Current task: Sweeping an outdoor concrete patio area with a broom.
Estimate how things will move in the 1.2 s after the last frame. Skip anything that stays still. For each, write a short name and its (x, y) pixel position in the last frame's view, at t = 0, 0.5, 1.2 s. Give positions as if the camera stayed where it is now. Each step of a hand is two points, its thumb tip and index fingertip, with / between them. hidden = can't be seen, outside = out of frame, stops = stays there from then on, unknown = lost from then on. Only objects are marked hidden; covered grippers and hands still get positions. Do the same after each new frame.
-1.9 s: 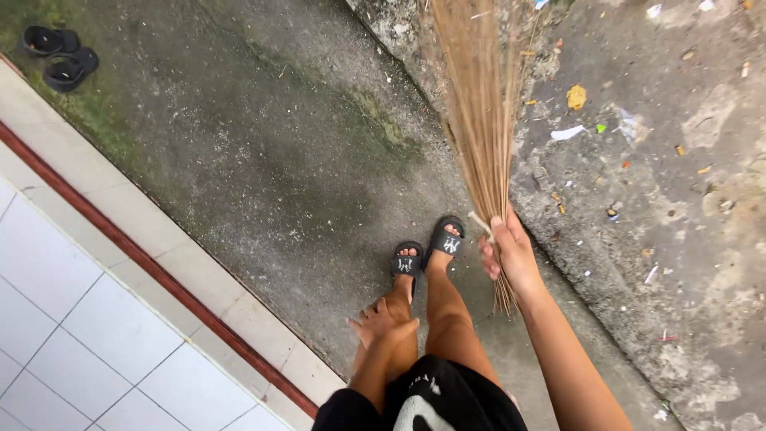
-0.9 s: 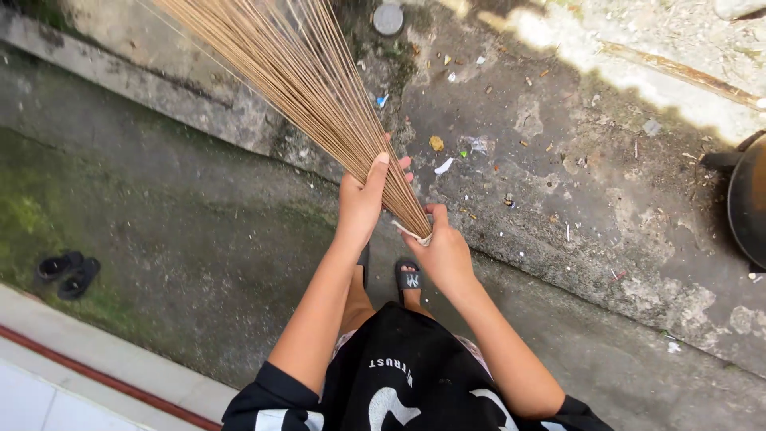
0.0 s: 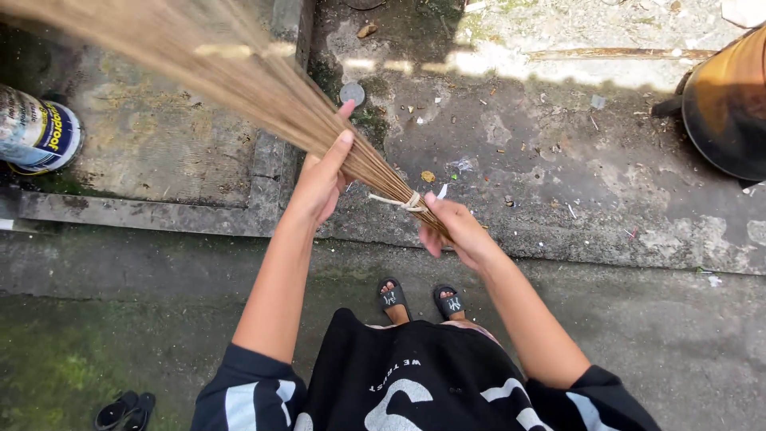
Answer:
stick broom: (275, 102) (331, 106) (321, 116)
left hand: (346, 135)/(346, 108) (367, 135)/(367, 132) (334, 126)/(337, 120)
right hand: (444, 190)/(423, 213) (424, 210)/(399, 225) (482, 166)/(417, 181)

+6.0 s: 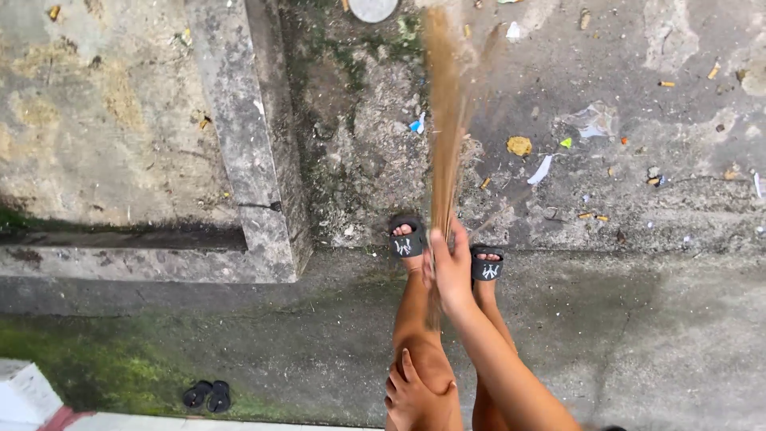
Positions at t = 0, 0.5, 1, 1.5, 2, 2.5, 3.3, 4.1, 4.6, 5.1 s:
stick broom: (446, 162) (502, 198) (514, 240) (629, 276) (545, 256) (515, 232) (640, 247) outside outside outside
white paper strip: (541, 170) (541, 170) (541, 170) (541, 170) (544, 141) (589, 143) stops
small green scrap: (566, 142) (566, 142) (566, 142) (566, 142) (589, 125) (595, 115) stops
right hand: (433, 237)/(445, 215) (526, 263)/(529, 234) (556, 283)/(545, 259) (590, 309)/(584, 310) (513, 280)/(499, 283) (493, 234)/(483, 237) (656, 342)/(579, 312) (757, 413)/(700, 409) outside outside

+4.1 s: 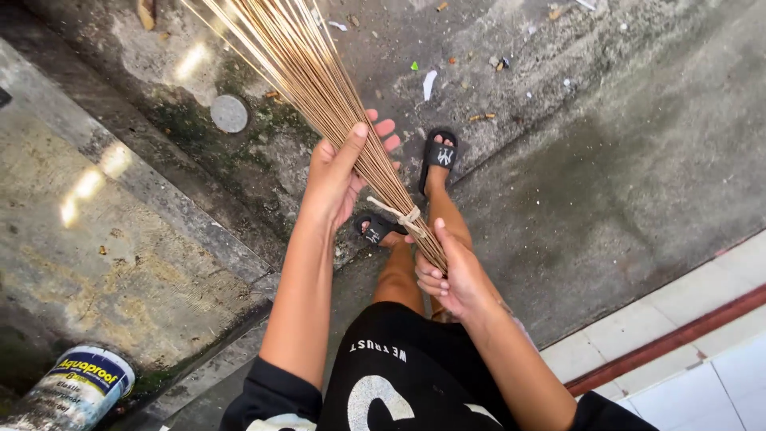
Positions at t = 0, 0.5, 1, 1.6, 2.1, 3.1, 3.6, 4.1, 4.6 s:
stick broom: (329, 108) (348, 4) (433, 1) (446, 107) (407, 40) (561, 81) (535, 46) (470, 75) (480, 28)
left hand: (360, 126)/(373, 114) (402, 33)/(397, 13) (482, 66)/(473, 48) (409, 208)/(366, 177) (395, 201)/(359, 167) (379, 200)/(353, 157) (383, 196)/(356, 154) (388, 195)/(361, 156) (390, 190)/(363, 153)
right hand: (442, 222)/(409, 241) (482, 147)/(451, 164) (503, 119)/(464, 136) (436, 129)/(430, 134) (406, 88)/(392, 95) (524, 107)/(517, 115) (499, 54)/(489, 64) (455, 90)/(451, 96) (457, 71)/(448, 77)

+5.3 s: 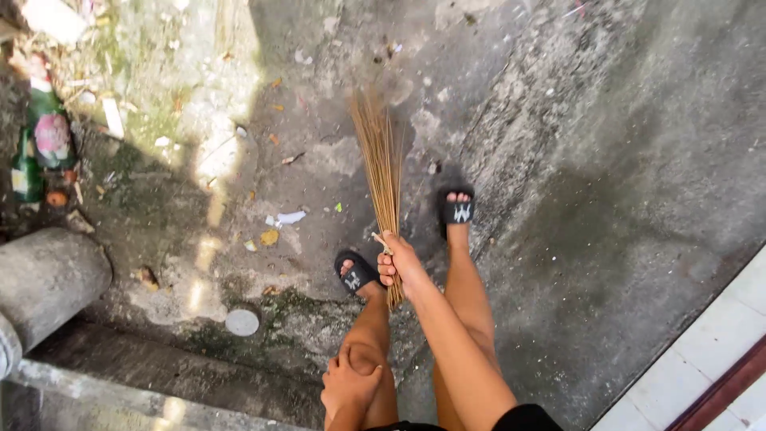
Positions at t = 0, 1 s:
stick broom: (384, 198) (444, 97)
right hand: (392, 229)/(384, 237) (446, 132)/(450, 143)

